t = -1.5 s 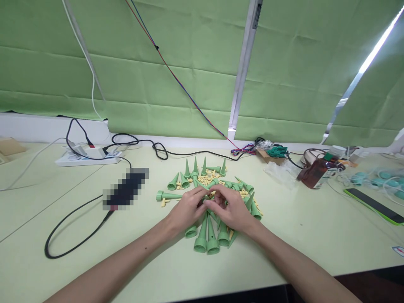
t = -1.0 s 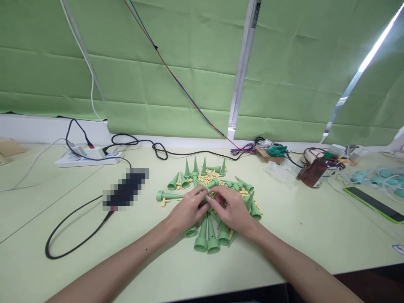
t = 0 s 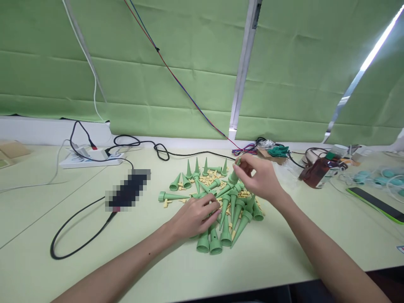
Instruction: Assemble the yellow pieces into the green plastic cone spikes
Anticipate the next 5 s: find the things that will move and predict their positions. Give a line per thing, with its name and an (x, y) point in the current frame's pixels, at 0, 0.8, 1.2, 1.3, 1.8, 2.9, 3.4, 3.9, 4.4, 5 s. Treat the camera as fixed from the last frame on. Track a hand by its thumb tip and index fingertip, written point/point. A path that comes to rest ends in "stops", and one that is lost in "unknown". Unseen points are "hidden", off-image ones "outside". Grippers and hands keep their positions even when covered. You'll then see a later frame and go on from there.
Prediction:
green cone spike: (247, 186) (247, 186) (247, 186) (247, 186) (247, 186) (247, 186) (247, 185) (249, 176) (246, 172) (217, 193)
left hand: (218, 210)/(219, 211) (218, 213)/(215, 218) (218, 214)/(214, 219) (218, 214)/(214, 219) (219, 214)/(215, 220) (219, 214)/(215, 219) (220, 214)/(215, 220) (216, 203)/(208, 214) (216, 199)/(216, 199) (219, 208)/(220, 191)
right hand: (237, 167)/(239, 171) (233, 167)/(233, 170) (231, 166)/(231, 170) (232, 166)/(231, 170) (239, 173)/(237, 171) (240, 179)/(241, 183) (242, 177)/(244, 184) (247, 166)/(248, 171) (243, 159)/(243, 163) (217, 188)/(216, 189)

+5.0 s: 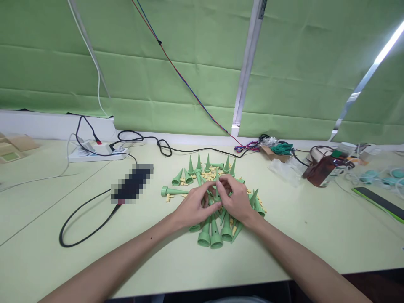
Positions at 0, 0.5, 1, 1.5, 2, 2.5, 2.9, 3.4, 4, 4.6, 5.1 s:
green cone spike: (218, 188) (215, 190) (209, 183) (204, 182) (205, 183) (207, 186) (208, 186) (206, 184) (202, 183) (210, 190) (210, 191)
left hand: (220, 203)/(221, 186) (218, 196)/(218, 191) (212, 188)/(209, 186) (209, 183)/(202, 186) (209, 183)/(203, 189) (212, 185)/(204, 193) (212, 185)/(206, 191) (211, 184)/(203, 191) (207, 180)/(203, 182) (215, 189)/(212, 194) (215, 191)/(209, 198)
right hand: (218, 183)/(217, 184) (218, 185)/(215, 185) (219, 183)/(215, 181) (218, 193)/(215, 196) (216, 200)/(214, 203) (215, 202)/(216, 204) (216, 204)/(218, 205) (217, 204)/(218, 205) (219, 195)/(220, 197) (219, 188)/(220, 190) (219, 192)/(216, 194)

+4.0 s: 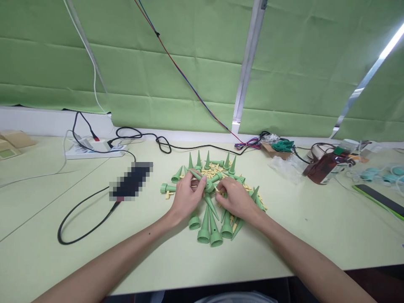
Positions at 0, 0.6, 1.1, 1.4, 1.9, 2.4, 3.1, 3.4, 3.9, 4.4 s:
green cone spike: (203, 180) (210, 187) stops
small yellow valve piece: (217, 189) (218, 185) (217, 187) (218, 186) (223, 174) (227, 172) (217, 185) (216, 182) (215, 183) (220, 176)
left hand: (207, 177)/(203, 179) (215, 186)/(212, 191) (215, 188)/(209, 195) (215, 188)/(206, 197) (214, 190)/(207, 196) (214, 185)/(212, 182) (212, 189)/(215, 191) (209, 184)/(212, 189) (210, 184)/(213, 190) (211, 181)/(210, 179)
right hand: (220, 192)/(220, 194) (220, 185)/(220, 187) (219, 189)/(216, 191) (220, 187)/(217, 190) (226, 177)/(221, 181) (229, 174)/(225, 177) (222, 182)/(219, 187) (223, 182)/(216, 184) (219, 185)/(215, 185) (225, 179)/(222, 182)

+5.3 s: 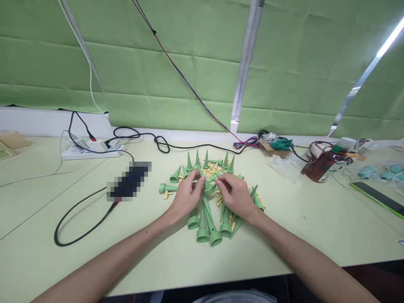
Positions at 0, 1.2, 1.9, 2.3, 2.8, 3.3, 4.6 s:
green cone spike: (206, 185) (208, 186) (211, 186) (211, 183) (213, 185) (214, 185) (215, 181)
left hand: (207, 177)/(201, 184) (209, 181)/(205, 185) (212, 190)/(215, 184) (204, 179)/(207, 180) (213, 179)/(207, 193) (215, 185)/(210, 187) (207, 179)/(210, 196)

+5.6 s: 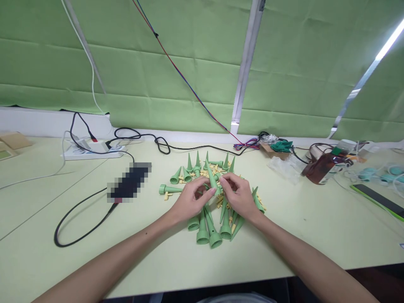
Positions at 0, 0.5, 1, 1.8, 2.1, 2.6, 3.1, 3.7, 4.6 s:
left hand: (216, 188)/(214, 191) (215, 192)/(213, 192) (211, 190)/(217, 184) (208, 190)/(218, 184) (210, 186)/(211, 176) (213, 183)/(204, 197) (217, 190)/(207, 194) (213, 187)/(211, 190) (215, 189)/(213, 193)
right hand: (220, 179)/(220, 186) (220, 180)/(219, 187) (218, 180)/(218, 188) (219, 180)/(227, 193) (223, 176)/(227, 189) (220, 179)/(224, 190) (222, 178)/(228, 192) stops

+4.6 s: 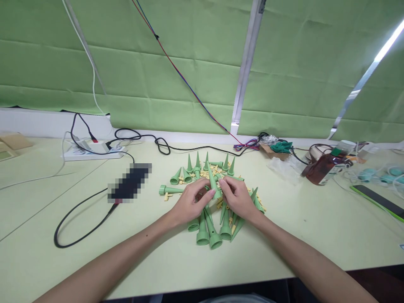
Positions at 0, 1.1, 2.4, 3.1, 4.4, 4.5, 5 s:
left hand: (215, 190)/(213, 194) (212, 181)/(207, 198) (208, 193)/(215, 187) (211, 185)/(204, 198) (210, 193)/(219, 186) (209, 192)/(220, 186) (209, 185)/(211, 184)

